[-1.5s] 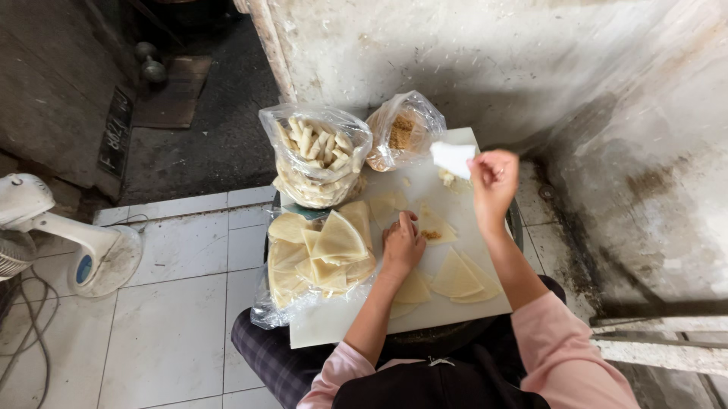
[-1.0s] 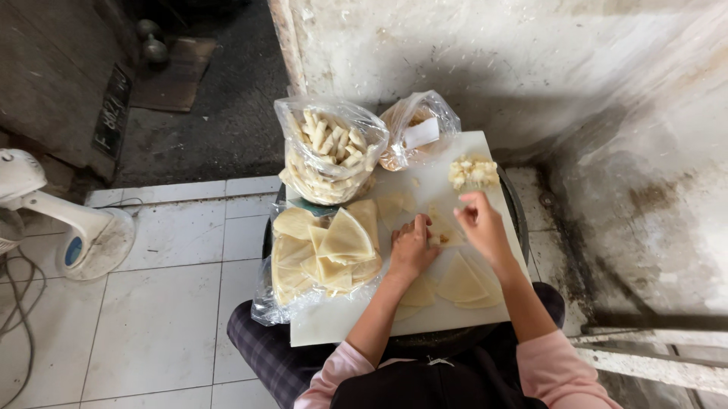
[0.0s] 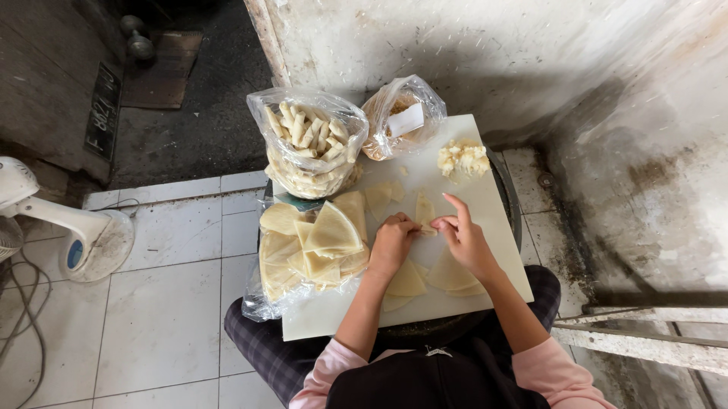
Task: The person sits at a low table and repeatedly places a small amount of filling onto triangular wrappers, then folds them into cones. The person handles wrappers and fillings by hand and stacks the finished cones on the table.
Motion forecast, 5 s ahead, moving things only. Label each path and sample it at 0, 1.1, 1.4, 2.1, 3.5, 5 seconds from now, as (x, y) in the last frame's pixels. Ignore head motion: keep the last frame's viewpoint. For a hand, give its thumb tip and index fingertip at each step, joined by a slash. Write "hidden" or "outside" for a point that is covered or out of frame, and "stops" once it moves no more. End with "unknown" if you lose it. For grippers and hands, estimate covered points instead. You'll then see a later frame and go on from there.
left hand: (417, 234)/(419, 228) (416, 226)/(417, 222) (418, 215)/(411, 212) (404, 209)/(394, 201) (394, 204)/(391, 193) (433, 227)/(434, 226)
right hand: (440, 222)/(447, 194) (434, 224)/(427, 204) (429, 214)/(434, 202) (432, 226)/(431, 211) (392, 181)/(386, 167) (456, 227)/(447, 223)

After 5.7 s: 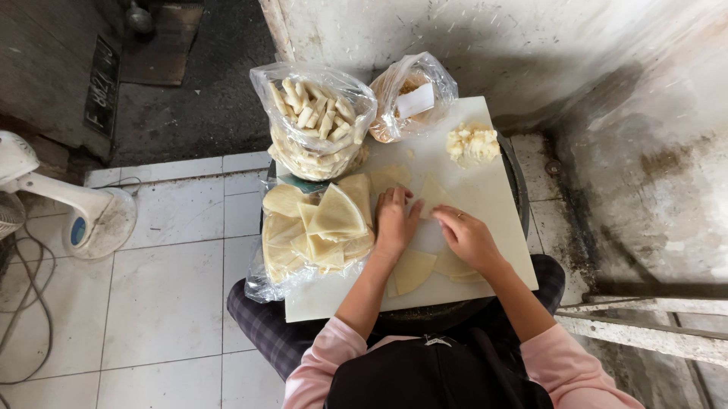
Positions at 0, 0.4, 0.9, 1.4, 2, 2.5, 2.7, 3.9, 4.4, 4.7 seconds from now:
white and teal card scoop: (415, 100) (415, 100) (415, 100) (415, 100) (415, 100) (415, 100) (415, 100) (450, 120) (444, 189) (441, 189)
right hand: (444, 224)/(433, 211) (476, 177)/(453, 148) (467, 174)/(449, 157) (452, 198)/(428, 182) (458, 197)/(426, 180) (458, 194)/(426, 179) (465, 164)/(441, 141) (466, 125)/(495, 99) (456, 184)/(476, 146) (449, 184)/(459, 143)

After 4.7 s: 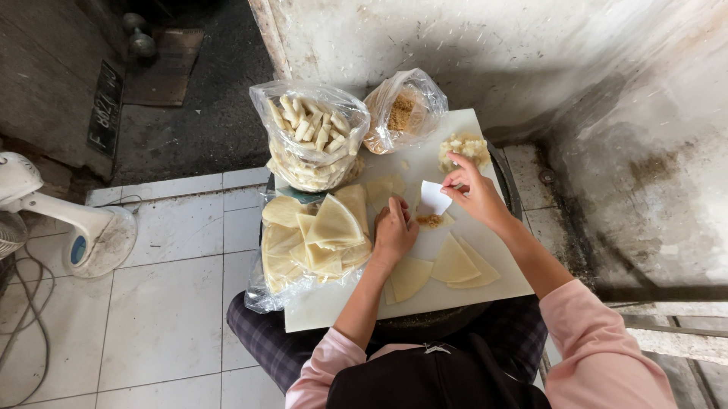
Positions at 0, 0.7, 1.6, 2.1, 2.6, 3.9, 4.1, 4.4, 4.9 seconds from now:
white and teal card scoop: (436, 197) (426, 96) (401, 109) stops
triangular pastry wrapper: (432, 217) (432, 217) (428, 211) (427, 209) (427, 209) hidden hidden (422, 189) (411, 184)
left hand: (411, 220)/(403, 206) (412, 223)/(405, 207) (419, 228)/(420, 218) (422, 216)/(420, 215) (422, 216)/(418, 213) (417, 223)/(418, 197) (416, 199)/(416, 173) (408, 233)/(416, 197) (383, 290)/(385, 277)
right hand: (443, 192)/(452, 152) (445, 93)/(476, 62) (439, 214)/(456, 181) (432, 221)/(435, 185) (432, 214)/(429, 187) (437, 217)/(428, 186) (435, 194)/(425, 163) (452, 206)/(431, 169) (426, 183)/(434, 150)

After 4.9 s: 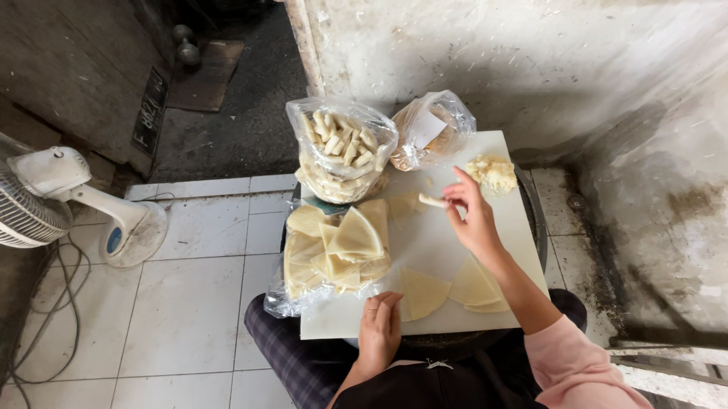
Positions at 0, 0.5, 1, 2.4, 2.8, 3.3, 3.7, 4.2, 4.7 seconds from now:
triangular pastry wrapper: (423, 292) (423, 292) (425, 280) (454, 230) stops
left hand: (397, 305)/(399, 293) (404, 305)/(396, 290) (405, 306)/(399, 294) (445, 243)/(430, 232) (440, 242)/(429, 225) stops
right hand: (448, 201)/(458, 168) (385, 213)/(384, 186) (434, 276)/(434, 262) (487, 215)/(478, 193) (496, 210)/(476, 192) (481, 236)/(457, 212) (484, 231)/(467, 223) (488, 231)/(465, 217) (482, 235)/(444, 219)

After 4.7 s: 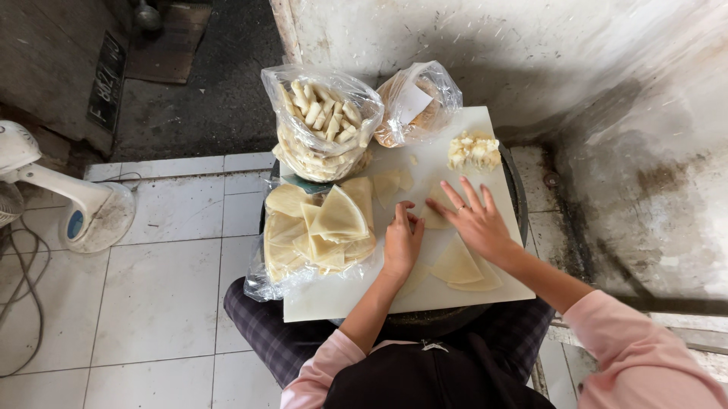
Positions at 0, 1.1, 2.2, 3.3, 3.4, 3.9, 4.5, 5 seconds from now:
white and teal card scoop: (411, 103) (411, 103) (411, 103) (425, 105) (428, 103) (458, 160) (451, 201) (445, 207)
right hand: (466, 215)/(428, 200) (474, 211)/(443, 197) (440, 111)/(452, 93) (444, 99)/(467, 86) (447, 98)/(470, 85) (478, 155)/(501, 140) (466, 194)/(478, 180) (458, 210)/(462, 204)

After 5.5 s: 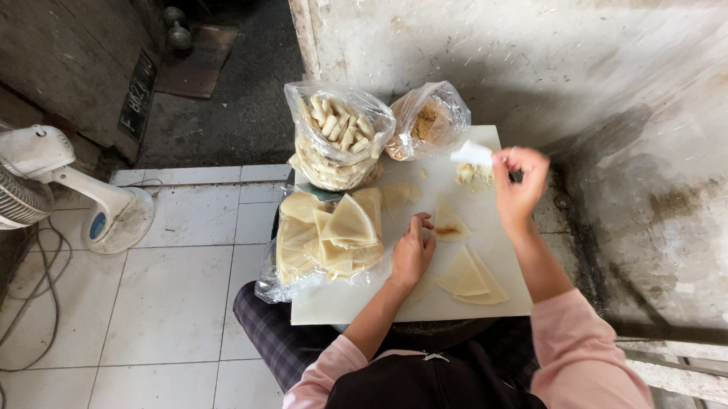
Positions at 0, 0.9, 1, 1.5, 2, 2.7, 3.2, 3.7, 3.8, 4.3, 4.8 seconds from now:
white and teal card scoop: (473, 155) (415, 115) stops
triangular pastry wrapper: (448, 224) (452, 222) (451, 220) (448, 222) (444, 217) (443, 212) (445, 204) (447, 195) (445, 194) (423, 135) hidden
left hand: (432, 240)/(425, 220) (436, 239)/(440, 231) (437, 237)/(440, 230) (436, 229)/(436, 225) (435, 221)/(436, 220) (434, 214)/(432, 214) (436, 210)/(439, 185) (415, 246)/(432, 217) (409, 265)/(423, 241) (400, 296)/(384, 289) (426, 276)/(420, 272)
right hand: (495, 157)/(515, 153) (469, 231)/(479, 206) (471, 228)/(483, 203) (451, 240)/(461, 199) (449, 220)/(447, 200) (456, 215)/(456, 193) (454, 214)/(448, 181) (467, 212)/(457, 176) (460, 205)/(452, 174) (428, 148)/(452, 130) (465, 230)/(452, 200)

